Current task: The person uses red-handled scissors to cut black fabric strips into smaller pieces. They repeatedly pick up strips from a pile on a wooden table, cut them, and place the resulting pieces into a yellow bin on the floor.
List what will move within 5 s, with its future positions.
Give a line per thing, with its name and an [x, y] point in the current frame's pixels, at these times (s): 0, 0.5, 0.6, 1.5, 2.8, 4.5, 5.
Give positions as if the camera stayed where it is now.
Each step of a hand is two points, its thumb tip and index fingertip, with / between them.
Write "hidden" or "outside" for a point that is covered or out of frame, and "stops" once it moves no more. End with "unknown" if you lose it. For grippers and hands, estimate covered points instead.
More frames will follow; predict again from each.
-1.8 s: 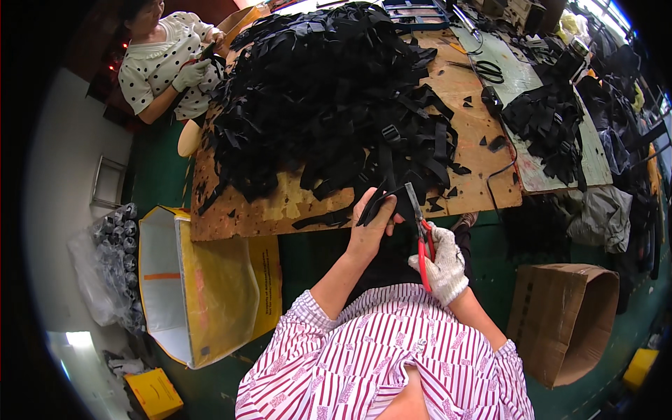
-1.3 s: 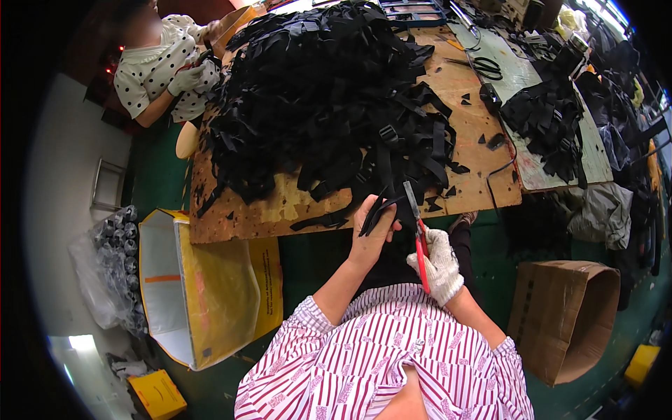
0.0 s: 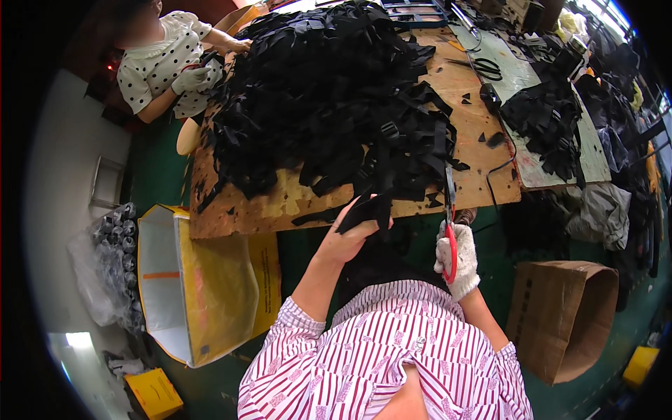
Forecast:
red-handled scissors: [449, 224] [451, 227] [449, 227] [453, 230] [438, 203] [437, 249] [433, 247]
bunch of black fabric straps: [368, 211] [338, 193] [344, 185] [376, 183] [403, 243] [391, 214] [400, 222]
left hand: [376, 224]/[381, 196] [364, 188]/[361, 177] [361, 187]/[357, 182] [374, 183]/[381, 161] [405, 246]/[414, 233] [403, 212]/[404, 211] [412, 218]/[407, 218]
right hand: [438, 241]/[445, 229] [439, 244]/[447, 232] [437, 244]/[446, 232] [443, 245]/[451, 236] [422, 221]/[431, 210] [428, 278]/[450, 247] [424, 276]/[441, 250]

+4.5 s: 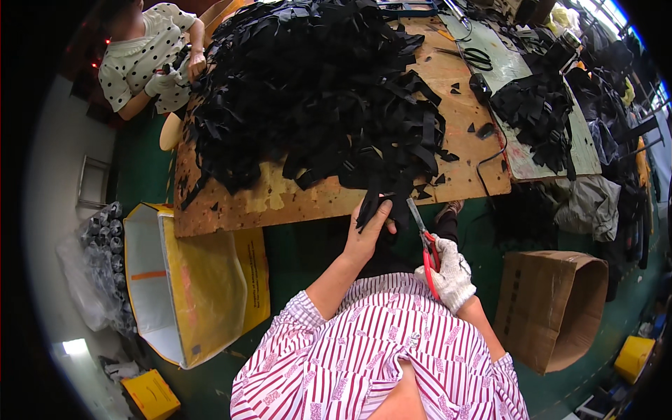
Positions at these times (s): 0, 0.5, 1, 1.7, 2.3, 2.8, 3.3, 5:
red-handled scissors: [426, 241] [422, 239] [419, 235] [429, 214] [427, 213] [440, 212] [442, 202] [468, 210]
bunch of black fabric straps: [378, 207] [388, 215] [386, 218] [398, 223] [401, 253] [400, 247] [407, 229] [396, 149]
left hand: [391, 205]/[391, 204] [401, 211]/[395, 211] [399, 213]/[392, 211] [411, 223]/[409, 224] [405, 289]/[421, 235] [411, 258]/[416, 239] [424, 247]/[419, 246] [393, 156]/[400, 141]
right hand: [418, 271]/[439, 240] [413, 269]/[430, 242] [410, 265]/[424, 245] [411, 237]/[428, 217] [412, 238]/[426, 218] [422, 234]/[435, 214] [426, 223]/[444, 202] [450, 226]/[466, 213]

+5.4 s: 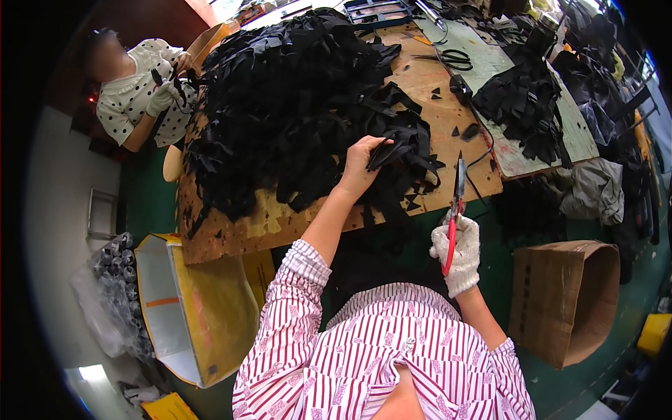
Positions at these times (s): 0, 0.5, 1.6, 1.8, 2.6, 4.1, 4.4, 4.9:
red-handled scissors: [455, 214] [458, 221] [413, 226] [411, 228] [430, 217] [445, 219] [440, 190] [430, 201]
bunch of black fabric straps: [384, 155] [316, 150] [370, 201] [369, 202] [359, 203] [331, 154] [380, 218] [377, 214]
left hand: [379, 158]/[390, 141] [333, 136]/[336, 135] [385, 192]/[380, 196] [386, 196]/[380, 199] [369, 202]/[369, 197] [353, 163]/[353, 156] [391, 218]/[388, 207] [392, 216]/[391, 217]
right hand: [437, 235]/[453, 219] [433, 242]/[447, 220] [402, 257]/[420, 227] [403, 257]/[419, 228] [419, 236]/[426, 222] [429, 237]/[440, 222] [418, 216]/[437, 193] [411, 229]/[433, 203]

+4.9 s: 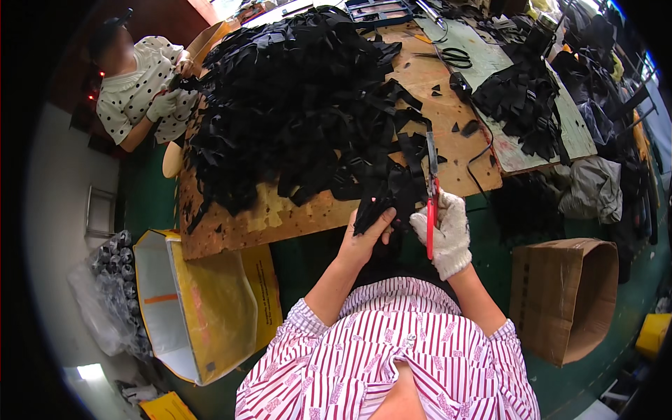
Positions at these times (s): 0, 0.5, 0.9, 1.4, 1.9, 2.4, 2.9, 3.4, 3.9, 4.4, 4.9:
red-handled scissors: [433, 194] [429, 232] [423, 231] [422, 227] [419, 227] [418, 231] [427, 228] [442, 194] [427, 202] [467, 212] [456, 208]
bunch of black fabric straps: [380, 207] [374, 197] [378, 201] [382, 208] [378, 211] [376, 210] [378, 213] [372, 220] [408, 232] [235, 226] [316, 160]
left hand: [395, 209]/[393, 211] [387, 197]/[386, 198] [392, 204]/[390, 207] [398, 210]/[394, 212] [393, 213]/[389, 214] [391, 209]/[388, 212] [392, 212]/[388, 215] [394, 216]/[394, 213] [414, 232]/[417, 209] [226, 205]/[219, 199] [340, 152]/[337, 153]
right hand: [414, 222]/[435, 197] [419, 262]/[437, 231] [412, 259]/[431, 231] [413, 254]/[430, 232] [414, 256]/[428, 227] [408, 261]/[427, 233] [416, 252]/[427, 234] [429, 223]/[449, 201] [417, 228]/[436, 204] [446, 227]/[467, 213] [437, 231]/[457, 214]

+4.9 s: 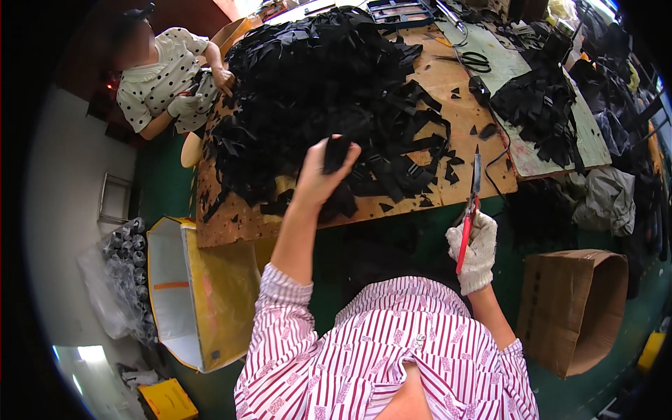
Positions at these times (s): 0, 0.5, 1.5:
red-handled scissors: [470, 210] [477, 213] [430, 221]
bunch of black fabric straps: [336, 155] [371, 154] [368, 175]
left hand: [360, 149]/[356, 150] [392, 159]/[381, 147] [383, 179]/[382, 181]
right hand: [451, 232]/[471, 216] [455, 237]/[474, 221] [420, 254]/[440, 223]

